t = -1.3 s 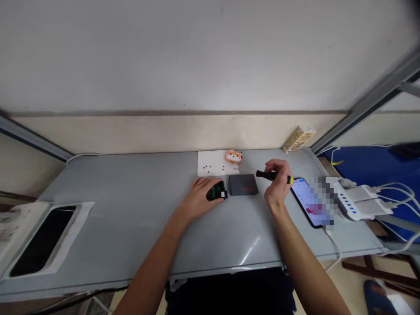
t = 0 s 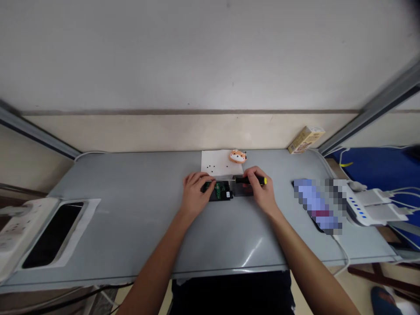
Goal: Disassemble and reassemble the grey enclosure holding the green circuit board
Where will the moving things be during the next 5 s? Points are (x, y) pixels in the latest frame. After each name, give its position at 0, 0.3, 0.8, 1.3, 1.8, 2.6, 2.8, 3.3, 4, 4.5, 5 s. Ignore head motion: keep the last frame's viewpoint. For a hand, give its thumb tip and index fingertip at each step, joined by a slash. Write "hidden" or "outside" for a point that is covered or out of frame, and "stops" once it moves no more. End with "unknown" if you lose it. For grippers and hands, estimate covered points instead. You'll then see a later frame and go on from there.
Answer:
black and yellow screwdriver: (243, 180) (244, 182) (245, 186) (244, 187) (245, 187) (245, 187) (247, 187) (246, 188) (244, 189) (242, 190) (237, 185)
left hand: (213, 181)/(215, 180) (215, 183)/(216, 183) (224, 199)/(226, 181) (223, 199)/(225, 185) (223, 198)/(225, 191) (223, 198)/(224, 189) (215, 188)/(215, 182) (207, 186)/(210, 185) (223, 197)/(225, 184) stops
right hand: (248, 172)/(244, 179) (247, 173)/(245, 180) (245, 176)/(246, 185) (243, 178)/(245, 187) (244, 178)/(246, 186) (245, 178)/(247, 186) (247, 177)/(249, 186) (247, 178)/(248, 187) (244, 180)/(245, 189) (240, 183)/(243, 191) (232, 181)/(238, 188)

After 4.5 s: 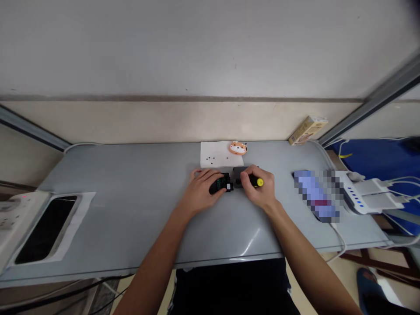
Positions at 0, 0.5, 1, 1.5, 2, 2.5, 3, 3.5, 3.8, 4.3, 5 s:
black and yellow screwdriver: (243, 181) (239, 176) (243, 170) (247, 172) (249, 168) (247, 169) (244, 171) (241, 171) (240, 170) (234, 163) (244, 163)
left hand: (224, 188)/(225, 179) (224, 188)/(225, 178) (223, 186)/(224, 178) (221, 180)/(221, 180) (225, 182)/(225, 182) (228, 191)/(227, 172) (226, 189)/(227, 175) stops
right hand: (242, 174)/(245, 182) (234, 171)/(239, 179) (242, 158)/(246, 170) (248, 159)/(250, 171) (249, 156)/(251, 161) (246, 158)/(248, 163) (242, 160)/(245, 165) (238, 164)/(241, 168) (236, 162)/(239, 165) (227, 149)/(230, 158) (248, 146)/(247, 153)

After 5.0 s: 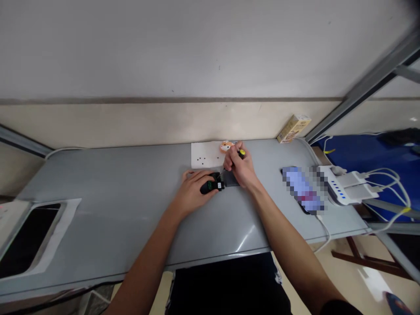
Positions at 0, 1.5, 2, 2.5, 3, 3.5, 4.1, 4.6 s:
black and yellow screwdriver: (232, 163) (233, 164) (231, 163) (229, 162) (228, 163) (240, 153) (237, 152) (227, 159)
tiny black screw: (218, 158) (218, 158) (218, 158) (218, 158) (218, 158) (218, 158) (215, 157) (202, 169)
left hand: (216, 190)/(215, 184) (216, 189)/(215, 184) (215, 190)/(214, 184) (215, 190)/(213, 184) (218, 189)/(217, 183) (217, 189)/(218, 182) (200, 172)/(202, 170) (200, 172)/(201, 171)

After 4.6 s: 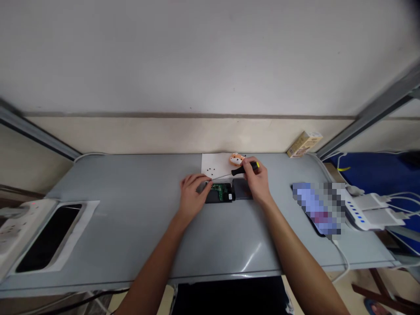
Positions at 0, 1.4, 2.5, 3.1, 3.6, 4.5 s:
black and yellow screwdriver: (238, 171) (232, 175) (232, 176) (228, 178) (217, 172) (224, 171)
right hand: (244, 159)/(242, 166) (233, 165)/(233, 172) (233, 166)/(233, 172) (227, 170)/(228, 176) (210, 165)/(217, 170) (221, 159)/(220, 158)

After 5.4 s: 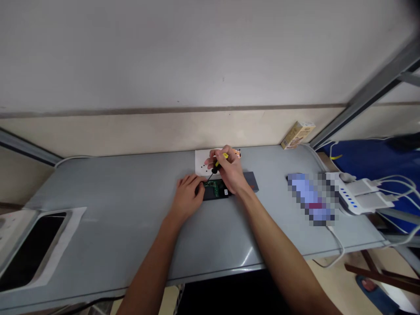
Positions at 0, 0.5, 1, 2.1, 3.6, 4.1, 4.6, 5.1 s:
right hand: (216, 152)/(219, 157) (218, 151)/(222, 158) (221, 150)/(224, 158) (229, 154)/(219, 160) (217, 150)/(221, 156) (222, 152)/(222, 159) (222, 151)/(218, 157) (230, 152)/(223, 158)

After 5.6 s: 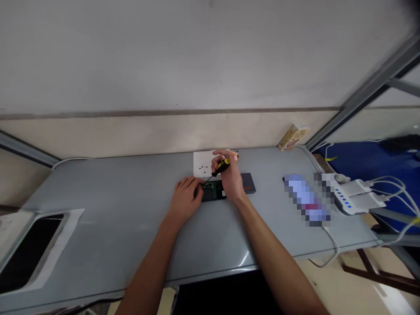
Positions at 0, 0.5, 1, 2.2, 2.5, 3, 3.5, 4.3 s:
grey enclosure lid with red logo: (242, 184) (242, 184) (242, 184) (231, 187) (218, 192) (217, 190) (216, 188) (215, 184)
black and yellow screwdriver: (217, 171) (217, 169) (230, 168) (244, 184) (229, 192) (243, 166) (230, 167) (230, 167)
left hand: (200, 187)/(205, 185) (200, 187)/(204, 184) (201, 187)/(206, 181) (201, 205)/(201, 181) (203, 206)/(202, 180) (209, 205)/(206, 183) (201, 188)/(205, 187) (205, 189)/(206, 180)
right hand: (227, 154)/(217, 160) (224, 156)/(217, 159) (237, 151)/(234, 159) (238, 197)/(230, 181) (225, 205)/(216, 187) (261, 152)/(246, 158) (236, 161)/(232, 165) (237, 161)/(232, 165)

